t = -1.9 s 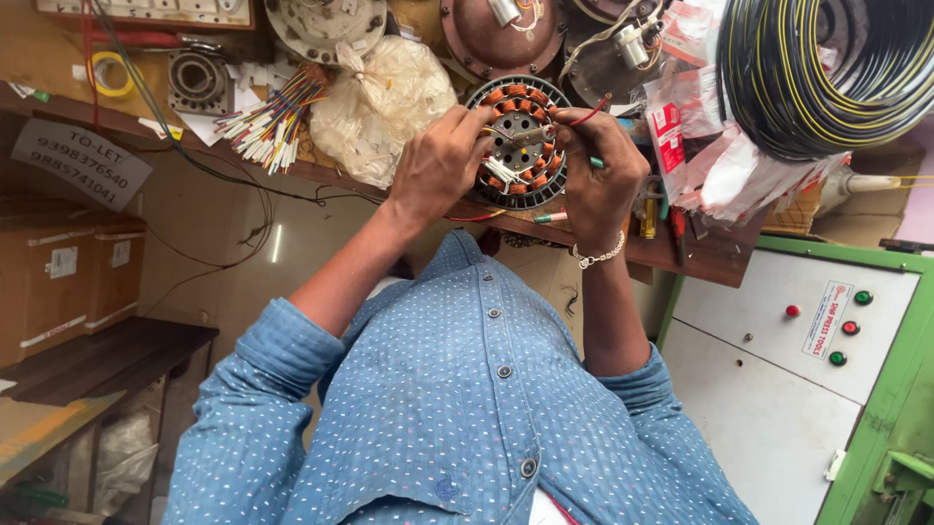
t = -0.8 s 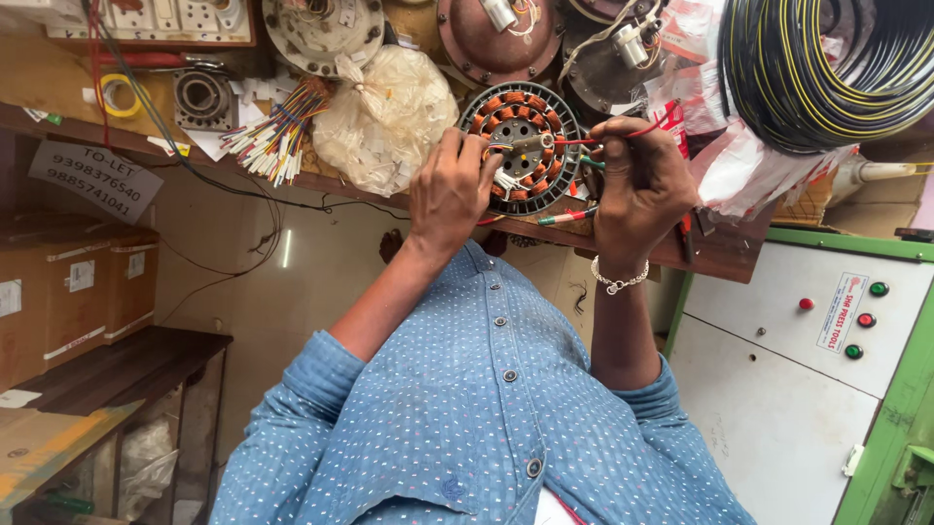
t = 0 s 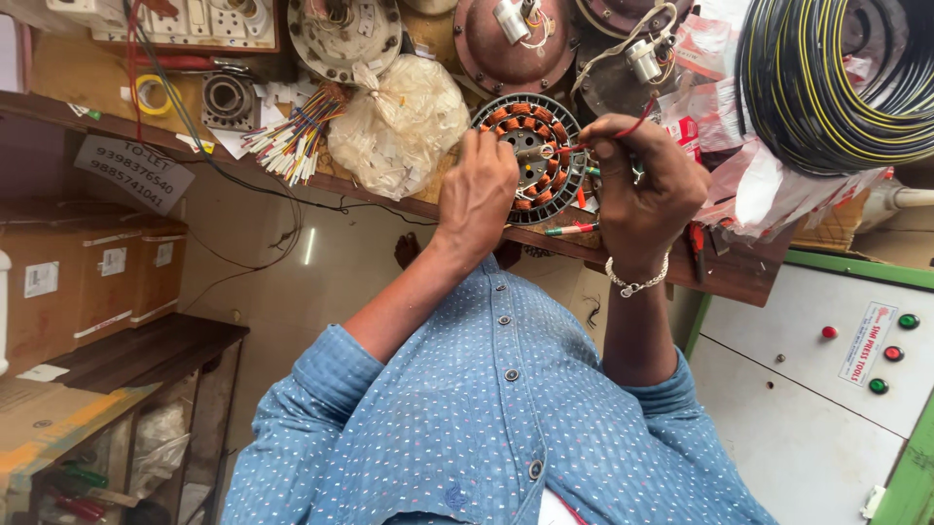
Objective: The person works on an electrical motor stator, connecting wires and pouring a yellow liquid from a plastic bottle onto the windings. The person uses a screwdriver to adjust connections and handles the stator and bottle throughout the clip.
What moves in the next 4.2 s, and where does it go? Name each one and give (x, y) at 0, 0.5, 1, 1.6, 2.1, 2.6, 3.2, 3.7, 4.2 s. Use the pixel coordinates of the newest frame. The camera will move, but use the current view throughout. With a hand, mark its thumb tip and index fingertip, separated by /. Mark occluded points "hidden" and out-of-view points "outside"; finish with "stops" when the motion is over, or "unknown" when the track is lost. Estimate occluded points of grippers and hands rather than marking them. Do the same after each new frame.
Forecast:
short red wire sleeve: (628, 131) (807, 95) hidden hidden hidden hidden hidden hidden hidden
left hand: (487, 164)/(494, 163) (503, 161)/(501, 155) (524, 164)/(515, 162) (512, 154)/(503, 154) (517, 143)/(517, 125) (530, 148)/(546, 130) (554, 139)/(537, 80) (541, 129)/(513, 103) (567, 149)/(567, 134)
right hand: (601, 131)/(602, 125) (845, 79)/(898, 39) (782, 91)/(789, 71) (554, 124)/(550, 127) (550, 146)/(550, 133) (559, 150)/(556, 138) (560, 144)/(570, 132) (574, 150)/(569, 143) (574, 147)/(572, 147)

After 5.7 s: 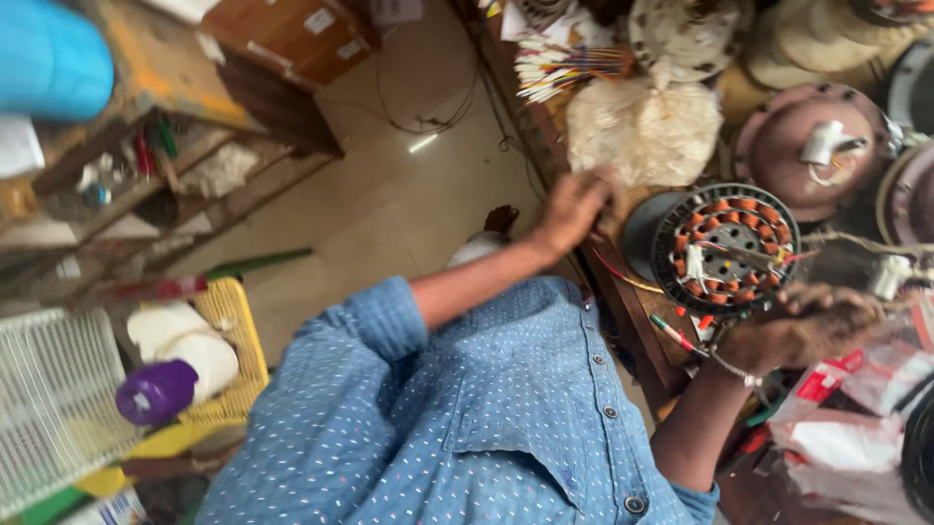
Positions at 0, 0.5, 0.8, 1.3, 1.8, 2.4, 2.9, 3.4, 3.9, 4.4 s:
long red test leads: hidden (444, 57) (428, 4) (483, 103) (491, 114) (437, 203) (506, 244) (614, 388) (780, 327) (921, 361)
left hand: (616, 178)/(623, 203) (456, 74)/(438, 72) (454, 38)/(452, 30) (443, 167)/(441, 166) (517, 101)/(519, 130) (444, 132)/(459, 148) (458, 116)/(465, 134) (628, 299)/(647, 298) (719, 290)/(731, 306) (775, 324)/(788, 330)
right hand: (864, 314)/(855, 299) (704, 306)/(676, 306) (553, 294)/(547, 301) (502, 304)/(500, 304) (502, 221)/(470, 191) (667, 501)/(665, 483) outside (669, 374)/(639, 371) (679, 340)/(649, 341) (762, 343)/(764, 334)

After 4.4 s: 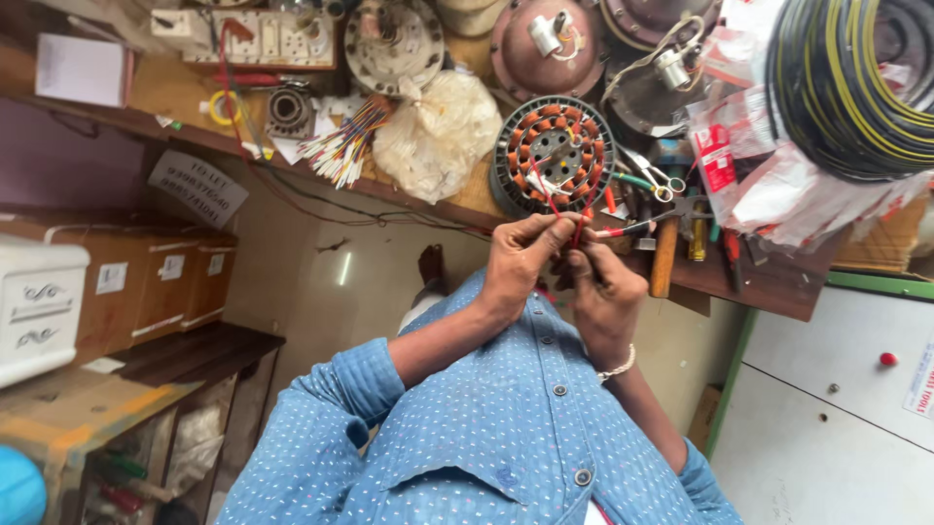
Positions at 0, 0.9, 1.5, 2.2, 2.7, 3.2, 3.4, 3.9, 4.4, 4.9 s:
long red test leads: (569, 233) (591, 270) (586, 270) (585, 274) (590, 278) (594, 286) (590, 287) stops
left hand: (567, 230)/(582, 224) (531, 170)/(535, 163) (528, 172)/(530, 168) (525, 171)/(530, 168) (537, 174)/(544, 172) stops
right hand: (570, 252)/(572, 242) (689, 186)/(702, 168) (677, 181)/(674, 162) (670, 186)/(667, 168) (672, 186)/(670, 169) (681, 208)/(680, 196) (673, 218)/(673, 203) (668, 225)/(663, 208) (656, 225)/(654, 212) (656, 223)/(661, 209)

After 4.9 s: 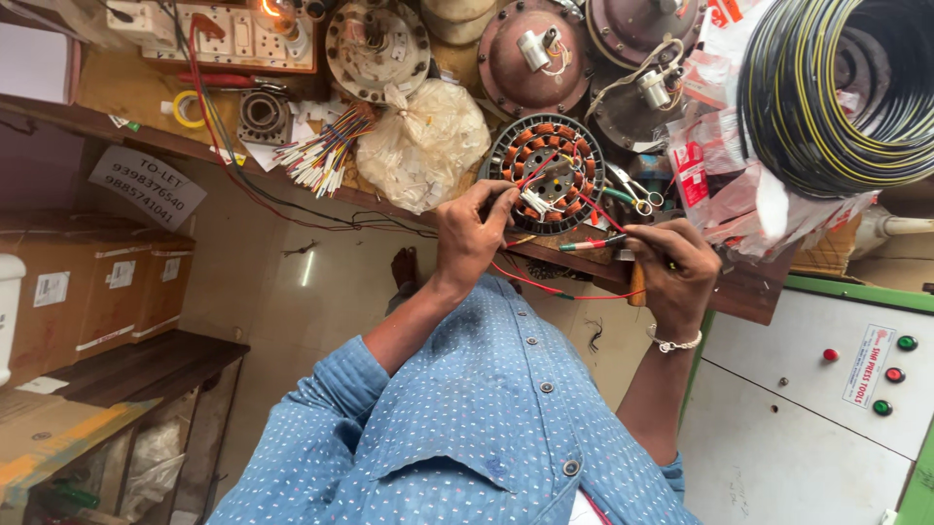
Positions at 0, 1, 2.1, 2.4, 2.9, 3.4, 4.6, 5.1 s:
long red test leads: (563, 296) (567, 285) (556, 301) (547, 309) (572, 291) (569, 285) (572, 277) (570, 267)
left hand: (514, 190)/(518, 186) (514, 193)/(518, 190) (514, 195)/(518, 194) (517, 195)/(520, 192) (518, 196)/(514, 189) (527, 215)/(522, 207) (516, 192)/(510, 183) (499, 173)/(492, 163)
right hand: (630, 235)/(634, 221) (630, 199)/(633, 185) (621, 224)/(628, 206) (595, 237)/(595, 220) (664, 213)/(669, 197) (640, 186)/(644, 169) (645, 195)/(646, 178) (644, 195)/(646, 178)

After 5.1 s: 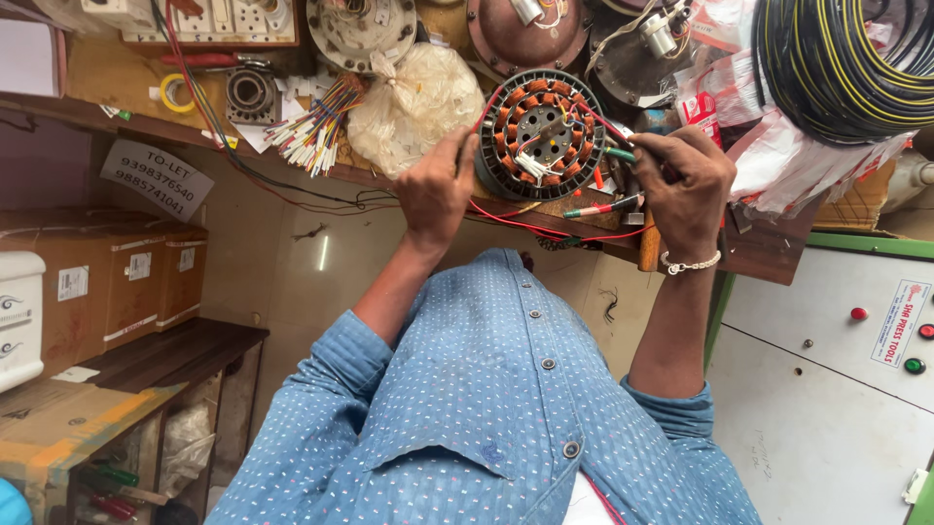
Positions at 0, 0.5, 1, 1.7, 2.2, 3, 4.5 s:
left hand: (480, 139)/(472, 129) (507, 150)/(501, 131) (503, 153)/(497, 135) (506, 153)/(499, 137) (538, 170)/(533, 152) (535, 181)/(532, 162) (500, 176)/(493, 163)

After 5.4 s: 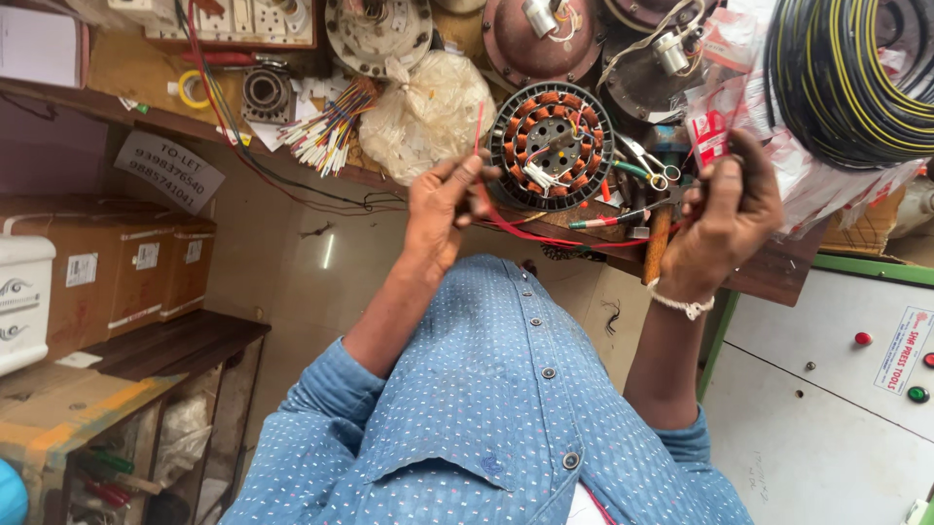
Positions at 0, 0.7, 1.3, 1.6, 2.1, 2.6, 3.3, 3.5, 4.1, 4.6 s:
long red test leads: (562, 242) (383, 223) (62, 300) outside (7, 225) stops
plastic bottle with blue label: hidden hidden hidden hidden outside outside (53, 215) (172, 302) (448, 167) (462, 170)
metal scissors: (651, 165) (651, 165) (651, 165) (651, 165) (651, 165) (651, 165) (651, 165) (651, 165) (633, 153) (718, 159)
left hand: (477, 161)/(489, 153) (340, 228)/(343, 203) (140, 290)/(155, 287) outside outside outside outside (44, 356)/(24, 335) (462, 180)/(443, 150) (473, 183)/(452, 150)
right hand: (722, 156)/(735, 133) (438, 282)/(430, 276) (146, 238)/(124, 202) (200, 44)/outside (211, 12)/outside (207, 45)/outside (376, 229)/(374, 219) (522, 178)/(518, 171) (653, 186)/(657, 164) (726, 145)/(727, 140)

